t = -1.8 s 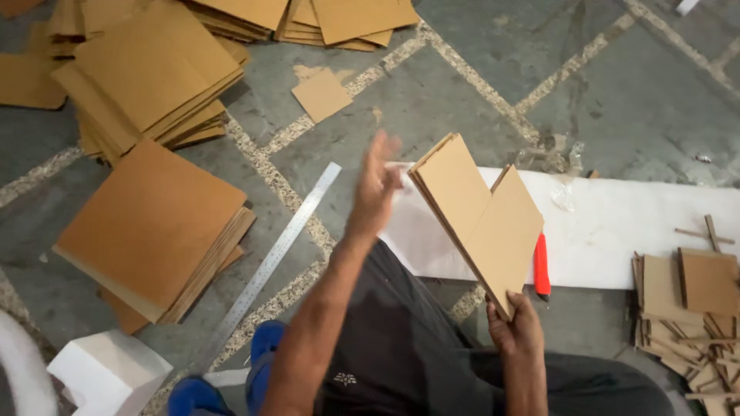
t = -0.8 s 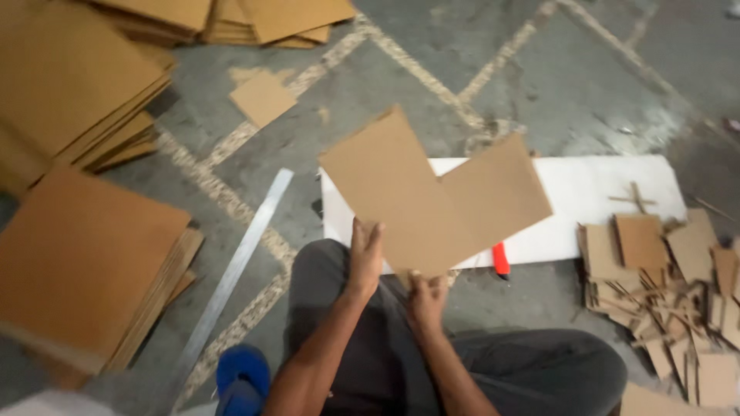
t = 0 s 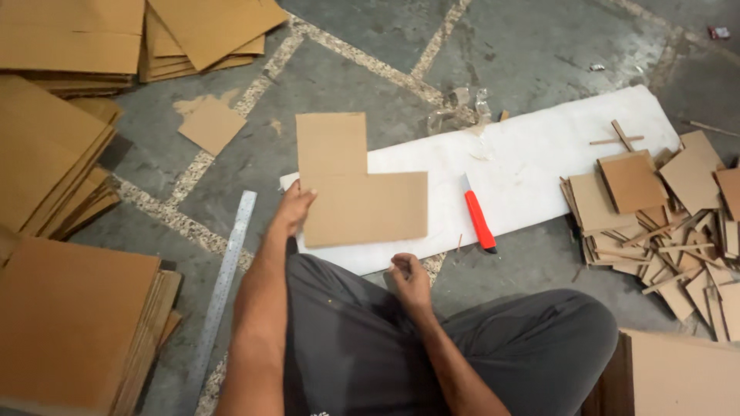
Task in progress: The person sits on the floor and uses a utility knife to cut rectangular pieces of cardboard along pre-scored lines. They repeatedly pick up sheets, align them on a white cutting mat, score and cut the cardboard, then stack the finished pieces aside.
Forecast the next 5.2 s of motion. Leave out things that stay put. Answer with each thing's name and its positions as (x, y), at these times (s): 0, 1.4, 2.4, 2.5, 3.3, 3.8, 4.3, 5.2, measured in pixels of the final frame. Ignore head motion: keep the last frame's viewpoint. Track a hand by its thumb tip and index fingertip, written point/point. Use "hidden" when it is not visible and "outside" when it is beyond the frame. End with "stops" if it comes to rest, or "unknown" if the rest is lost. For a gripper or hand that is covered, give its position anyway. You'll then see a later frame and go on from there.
tan L-shaped cardboard template: (350, 193) (333, 224) stops
red utility knife: (479, 217) (479, 217) (479, 217) (479, 217) (479, 217) (479, 217) (479, 217) (401, 219)
left hand: (316, 191)/(315, 179) (290, 230)/(284, 232) (381, 259)/(383, 206) (383, 258)/(383, 204) (380, 262)/(376, 205) (382, 252)/(386, 206) (386, 263)/(388, 211) (383, 246)/(388, 212)
right hand: (391, 266)/(396, 256) (386, 261)/(381, 228) (436, 242)/(436, 229) (416, 260)/(414, 242) (408, 267)/(404, 249) (407, 266)/(404, 250) (413, 264)/(414, 247) (412, 255)/(409, 220)

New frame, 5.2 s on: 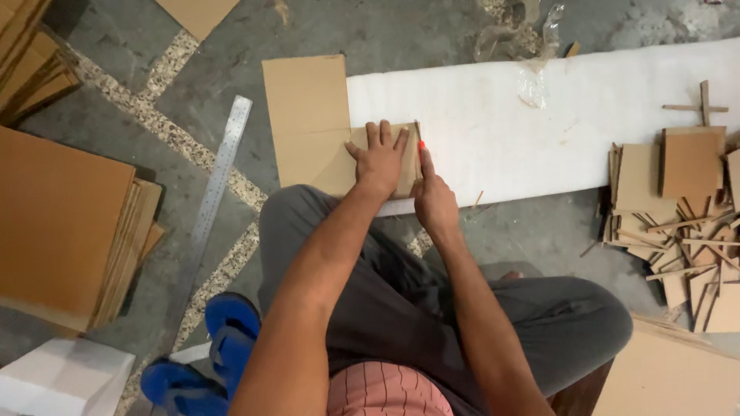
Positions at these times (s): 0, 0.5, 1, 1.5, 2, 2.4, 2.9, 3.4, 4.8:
tan L-shaped cardboard template: (333, 139) (333, 139) (333, 139) (333, 139) (333, 139) (333, 139) (333, 139) (333, 139) (342, 100)
red utility knife: (422, 149) (416, 141) (418, 176) (423, 209) (436, 207) (419, 142) (421, 172) (425, 209) (485, 179)
left hand: (390, 169)/(405, 128) (392, 150)/(402, 120) (389, 153)/(401, 117) (387, 161)/(401, 118) (389, 158)/(402, 122) (393, 155)/(403, 123) (392, 156)/(404, 123) (393, 156)/(405, 125) (283, 79)/(279, 65)
right hand: (423, 188)/(428, 146) (419, 173)/(421, 136) (425, 206)/(425, 171) (425, 240)/(428, 206) (433, 239)/(443, 204) (417, 172)/(423, 136) (426, 197)/(424, 166) (430, 241)/(429, 206) (433, 122)/(436, 107)

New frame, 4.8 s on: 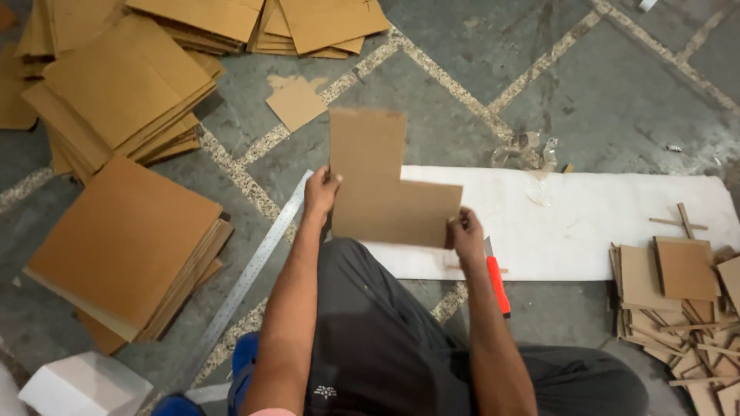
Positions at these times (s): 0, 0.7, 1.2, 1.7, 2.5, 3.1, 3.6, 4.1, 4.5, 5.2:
tan L-shaped cardboard template: (384, 192) (431, 203) (372, 168) (397, 183) (391, 182) (396, 189) (401, 186) (389, 181) (402, 190) (380, 173)
orange-brown L-shaped cardboard bunch: hidden (481, 259) (652, 264) outside outside outside outside outside outside hidden
red utility knife: (496, 281) (496, 281) (496, 281) (496, 281) (496, 281) (496, 281) (500, 248) (509, 233) (494, 232) (494, 232)
thin cardboard offcut strips: (460, 267) (460, 267) (460, 267) (460, 267) (460, 267) (460, 267) (460, 267) (460, 267) (460, 267) (452, 216)
left hand: (340, 177)/(338, 169) (375, 184)/(383, 181) (335, 186)/(338, 178) (360, 190)/(364, 186) (353, 190)/(354, 185) (359, 190)/(357, 187) (361, 185)/(364, 179) (352, 186)/(357, 182) (365, 197)/(347, 188) (377, 223)/(372, 200)
right hand: (451, 218)/(453, 209) (541, 273)/(531, 263) (688, 372)/(689, 358) outside outside outside (491, 264)/(504, 247) (504, 252)/(516, 246) (499, 249)/(495, 237) (444, 232)/(455, 226)

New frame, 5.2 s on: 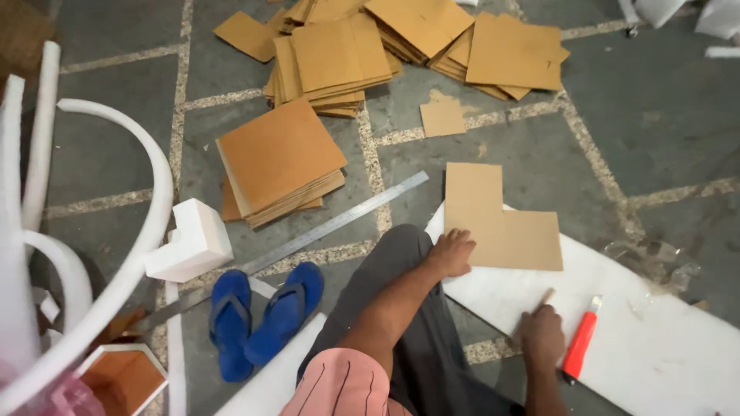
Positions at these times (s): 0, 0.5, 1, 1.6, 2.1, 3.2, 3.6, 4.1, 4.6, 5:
tan L-shaped cardboard template: (491, 226) (509, 226) stops
thin cardboard offcut strips: (541, 305) (665, 344) hidden hidden hidden hidden hidden hidden hidden hidden
orange-topped bunch of square cardboard sheets: (281, 153) (281, 153) (281, 153) (281, 153) (307, 137) (342, 161) (327, 159) (314, 159) (386, 153) (438, 188)
left hand: (465, 267)/(472, 245) (473, 264)/(479, 260) (470, 285)/(482, 288) (322, 164)/(314, 145) (288, 172)/(260, 159) (273, 182)/(249, 168) (271, 182)/(265, 170) (269, 174)/(256, 173) (314, 169)/(303, 153) (385, 180)/(379, 164)
right hand: (525, 313)/(539, 316) (535, 315)/(547, 310) (519, 291)/(541, 283) (503, 285)/(521, 276) (488, 241)/(498, 233) (381, 175)/(381, 171) (365, 172)/(368, 170) (353, 169)/(357, 163) (423, 176)/(429, 159) (474, 208)/(492, 197)

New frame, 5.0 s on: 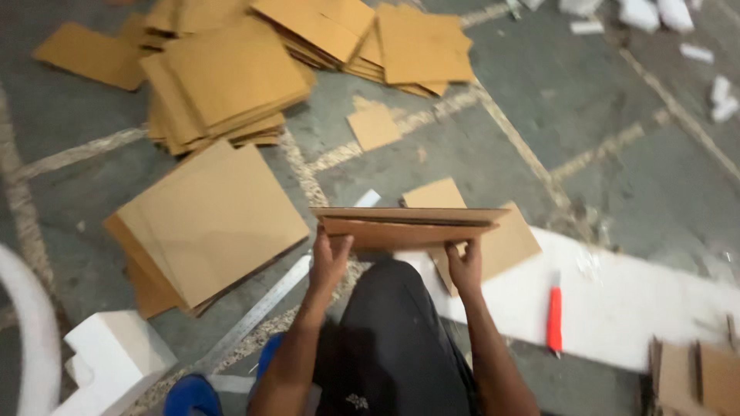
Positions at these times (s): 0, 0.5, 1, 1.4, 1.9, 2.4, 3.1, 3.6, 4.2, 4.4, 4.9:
tan L-shaped cardboard template: (480, 239) (480, 239) (474, 236) (465, 229) (494, 243) (530, 264) (500, 276) (504, 277) (502, 279) (492, 272) (494, 222)
orange-topped bunch of square cardboard sheets: (405, 229) (405, 231) (399, 225) (332, 201) (353, 176) (555, 252) (528, 277) (533, 280) (529, 278) (521, 267) (502, 187)
left hand: (351, 238)/(336, 220) (353, 237)/(348, 227) (351, 237)/(349, 231) (287, 233)/(289, 228) (308, 213)/(306, 212) (462, 228)/(461, 227) (445, 257)/(449, 244) (463, 264)/(456, 244) (457, 263)/(451, 253) (449, 259)/(445, 246) (422, 212)/(393, 193)
right hand: (450, 244)/(464, 227) (484, 269)/(504, 258) (497, 249)/(515, 257) (497, 239)/(539, 211) (565, 260)/(574, 253) (590, 311)/(599, 307) (538, 309)/(560, 301) (536, 308)/(549, 302) (531, 310)/(547, 300) (521, 311)/(553, 304) (532, 253)/(542, 244)

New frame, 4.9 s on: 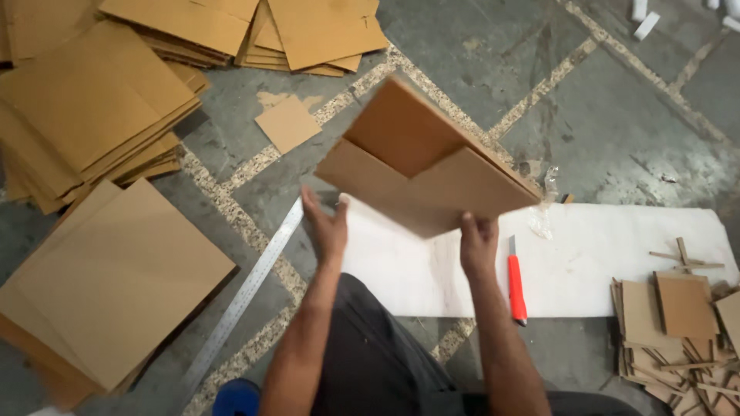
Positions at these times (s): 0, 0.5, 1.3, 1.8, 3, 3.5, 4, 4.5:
tan L-shaped cardboard template: (422, 194) (411, 164) (406, 164) (406, 164) (401, 151) (405, 149) (415, 141) (405, 213)
orange-topped bunch of square cardboard sheets: (419, 159) (399, 149) (399, 149) (398, 147) (420, 141) (423, 139) (432, 125) (387, 192)
left hand: (346, 202)/(311, 188) (346, 160)/(329, 140) (345, 157)/(333, 142) (343, 159)/(335, 146) (393, 105)/(394, 101) (392, 100)/(394, 98) (394, 114)/(389, 96) (341, 229)/(346, 209)
right hand: (465, 217)/(473, 205) (450, 175)/(452, 168) (446, 177)/(448, 170) (449, 180)/(448, 175) (445, 174)/(449, 167) (447, 172)/(451, 164) (470, 155)/(493, 137) (508, 274)/(480, 256)

